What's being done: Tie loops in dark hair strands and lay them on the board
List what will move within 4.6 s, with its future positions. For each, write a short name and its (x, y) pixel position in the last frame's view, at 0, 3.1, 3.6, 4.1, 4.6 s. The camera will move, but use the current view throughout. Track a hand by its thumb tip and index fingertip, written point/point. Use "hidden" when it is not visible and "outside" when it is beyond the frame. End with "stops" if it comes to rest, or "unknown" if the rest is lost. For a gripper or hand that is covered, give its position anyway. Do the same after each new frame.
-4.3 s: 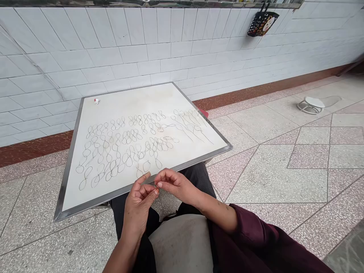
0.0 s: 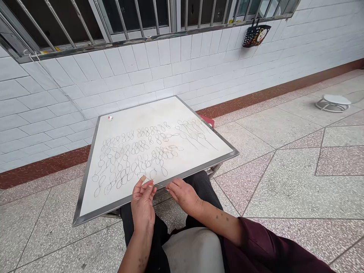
dark hair strand: (161, 187) (169, 180) (166, 173) (175, 151) (175, 151)
right hand: (169, 189)/(167, 192) (169, 182)/(169, 181) (169, 175)/(167, 175) (179, 154)/(176, 154) (183, 147)/(182, 149)

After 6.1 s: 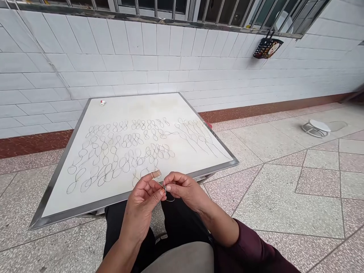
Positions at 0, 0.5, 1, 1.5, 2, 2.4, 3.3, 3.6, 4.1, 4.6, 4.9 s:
dark hair strand: (167, 191) (166, 190) (167, 190) (166, 191) (167, 189) (164, 188) (162, 192) (162, 191) (162, 191) (158, 193) (160, 194)
right hand: (166, 186)/(164, 186) (166, 187)/(166, 187) (167, 187)/(166, 188) (166, 191)/(165, 187) (167, 187)/(166, 181) (165, 192)/(164, 180) (161, 193)/(160, 185) (162, 191)/(159, 184) (162, 194)/(164, 191) (159, 200)/(161, 198) (161, 196)/(163, 194)

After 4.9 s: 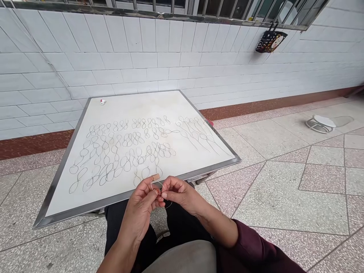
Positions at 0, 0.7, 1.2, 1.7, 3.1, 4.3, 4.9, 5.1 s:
dark hair strand: (161, 193) (164, 191) (164, 189) (163, 186) (165, 195) (167, 196) stops
left hand: (160, 188)/(159, 177) (165, 191)/(159, 176) (167, 193)/(163, 178) (169, 194)/(162, 173) (163, 191)/(158, 177) (164, 191)/(161, 173) (167, 196)/(158, 174) (167, 197)/(161, 177)
right hand: (162, 195)/(164, 193) (165, 195)/(166, 190) (164, 190)/(163, 184) (170, 182)/(162, 180) (165, 183)/(164, 185) (165, 184)/(162, 187) stops

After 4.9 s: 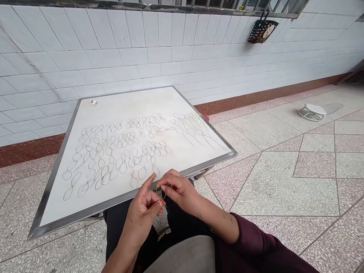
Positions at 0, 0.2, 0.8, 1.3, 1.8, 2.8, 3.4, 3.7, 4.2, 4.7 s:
dark hair strand: (163, 199) (163, 199) (153, 193) (149, 197) (148, 199) (156, 197) (155, 201) (155, 198) (163, 196) (162, 198)
left hand: (163, 197)/(155, 175) (164, 198)/(157, 177) (154, 190)/(140, 173) (142, 190)/(127, 174) (138, 189)/(128, 178) (152, 193)/(141, 175) (155, 195)/(146, 178) (154, 193)/(144, 176) (161, 195)/(155, 180) (160, 194)/(156, 182)
right hand: (163, 187)/(157, 188) (163, 186)/(157, 188) (160, 193)/(157, 189) (156, 197)/(151, 199) (155, 206)/(150, 206) (156, 196)/(154, 206) (156, 206)/(155, 204) (157, 201)/(156, 207) (163, 191)/(162, 190) (162, 195)/(162, 191)

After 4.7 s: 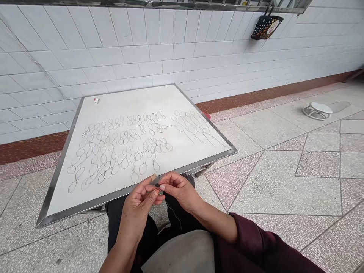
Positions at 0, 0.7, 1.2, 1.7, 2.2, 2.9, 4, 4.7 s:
left hand: (159, 187)/(156, 176) (162, 189)/(159, 178) (156, 187)/(149, 173) (156, 188)/(152, 175) (156, 184)/(148, 174) (157, 183)/(150, 173) (161, 189)/(157, 177) (160, 191)/(158, 180)
right hand: (161, 187)/(161, 185) (160, 188)/(160, 187) (158, 190)/(159, 194) (158, 196)/(156, 198) (155, 194)/(161, 194) (158, 195)/(159, 190) (159, 189)/(157, 187) (156, 190)/(159, 190)

